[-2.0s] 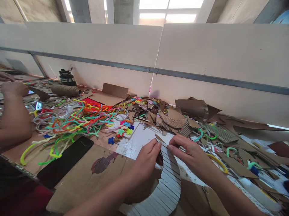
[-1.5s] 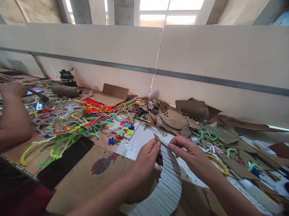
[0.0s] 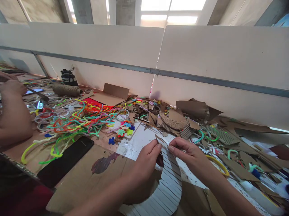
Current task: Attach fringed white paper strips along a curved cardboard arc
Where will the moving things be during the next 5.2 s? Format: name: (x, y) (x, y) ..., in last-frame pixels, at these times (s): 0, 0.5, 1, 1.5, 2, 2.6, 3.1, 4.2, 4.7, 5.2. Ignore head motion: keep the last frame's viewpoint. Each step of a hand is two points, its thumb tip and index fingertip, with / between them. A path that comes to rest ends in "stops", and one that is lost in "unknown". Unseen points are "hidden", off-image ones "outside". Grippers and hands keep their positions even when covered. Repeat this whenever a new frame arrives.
thin white paper strip: (165, 146) (165, 146) (164, 146) (165, 146) (169, 149) (170, 151) (167, 147) (168, 147) (173, 151) (184, 146)
left hand: (162, 145)/(161, 157) (161, 145)/(161, 158) (160, 143)/(161, 156) (160, 143)/(160, 157) (160, 144)/(161, 158) (160, 145)/(161, 159) (158, 142)/(159, 155) (158, 141)/(158, 153) (162, 149)/(160, 154) (162, 145)/(163, 147)
right hand: (169, 146)/(172, 154) (169, 146)/(172, 154) (168, 146)/(172, 154) (169, 146)/(172, 154) (170, 147)/(175, 156) (170, 148)/(178, 157) (169, 148)/(169, 149) (171, 148)/(175, 155) (174, 148)/(178, 155) (184, 143)/(186, 149)

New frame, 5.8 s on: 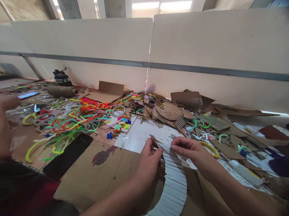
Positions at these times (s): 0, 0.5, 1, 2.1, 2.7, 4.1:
thin white paper strip: (171, 149) (166, 147) (166, 147) (166, 148) (167, 149) (175, 155)
left hand: (165, 147)/(161, 147) (163, 147)/(162, 144) (161, 144)/(161, 143) (156, 142)/(157, 145) (156, 142)/(156, 151) (158, 143)/(161, 153)

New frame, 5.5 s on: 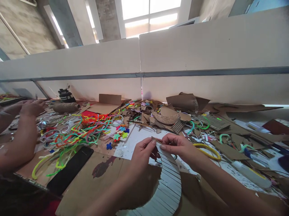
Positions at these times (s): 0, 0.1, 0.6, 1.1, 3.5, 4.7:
curved cardboard arc covered in white strips: (169, 187) (170, 185) (167, 181) (162, 184) (161, 177) (163, 181)
scissors with red and yellow handles: (199, 152) (199, 152) (199, 152) (199, 152) (186, 167) (178, 164)
thin white paper strip: (166, 149) (167, 149) (170, 148) (168, 150) (162, 142) (158, 143)
left hand: (159, 140)/(161, 147) (160, 139)/(161, 146) (160, 141)/(157, 145) (156, 142)/(153, 145) (151, 139)/(150, 139) (154, 141)/(151, 142)
right hand: (159, 146)/(165, 148) (160, 145)/(166, 147) (162, 140)/(165, 146) (167, 139)/(167, 140) (192, 182)/(181, 162) (180, 179)/(172, 160)

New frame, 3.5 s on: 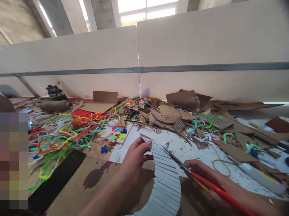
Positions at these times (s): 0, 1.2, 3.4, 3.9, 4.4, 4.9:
curved cardboard arc covered in white strips: (167, 190) (169, 194) (165, 197) (165, 199) (164, 197) (165, 199)
scissors with red and yellow handles: (195, 176) (187, 174) hidden (201, 158) stops
thin white paper strip: (165, 146) (161, 147) (169, 155) (166, 149) (169, 147) (156, 144)
left hand: (153, 143)/(151, 142) (156, 145)/(153, 145) (159, 148)/(158, 144) (160, 148)/(160, 143) (161, 148)/(160, 146) (159, 146)/(159, 150)
right hand: (203, 194)/(187, 168) (189, 192)/(176, 166) unknown

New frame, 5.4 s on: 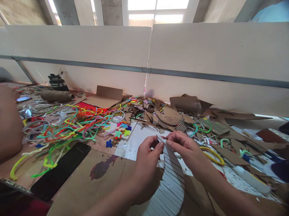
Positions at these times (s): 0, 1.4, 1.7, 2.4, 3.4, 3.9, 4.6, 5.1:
thin white paper strip: (164, 141) (164, 144) (164, 144) (166, 147) (171, 151) (174, 154) (171, 149) (171, 148)
left hand: (166, 142)/(167, 144) (162, 139)/(166, 146) (163, 140)/(163, 149) (163, 140)/(163, 149) (164, 138)/(164, 147) (163, 138)/(161, 148) (163, 138)/(166, 145) (162, 139)/(166, 143)
right hand: (167, 140)/(170, 146) (167, 142)/(170, 147) (167, 142)/(170, 147) (167, 142)/(169, 146) (169, 145)/(168, 144) (169, 146)/(167, 139) (169, 144)/(172, 149) (169, 145)/(174, 150)

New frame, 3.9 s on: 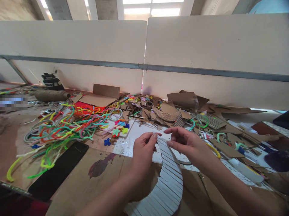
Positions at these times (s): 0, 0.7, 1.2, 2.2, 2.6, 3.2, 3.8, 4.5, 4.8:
curved cardboard arc covered in white strips: (170, 186) (171, 187) (171, 187) (172, 186) (172, 186) (171, 185) (173, 189) (170, 187) (160, 149)
thin white paper strip: (171, 150) (168, 145) (168, 144) (171, 146) (171, 146) (171, 146) (168, 147) (169, 148) (164, 125)
left hand: (160, 134)/(158, 145) (160, 135)/(163, 141) (159, 135)/(163, 140) (160, 136)/(164, 141) (160, 136)/(164, 143) (160, 135)/(164, 139) (163, 137)/(166, 142) (164, 135)/(159, 143) (163, 120)/(160, 128)
right hand: (166, 142)/(164, 135) (166, 140)/(169, 145) (166, 142)/(171, 145) (167, 142)/(170, 145) (167, 142)/(171, 146) (166, 142)/(168, 141) (162, 140)/(167, 144) (163, 140)/(166, 140) (173, 134)/(173, 138)

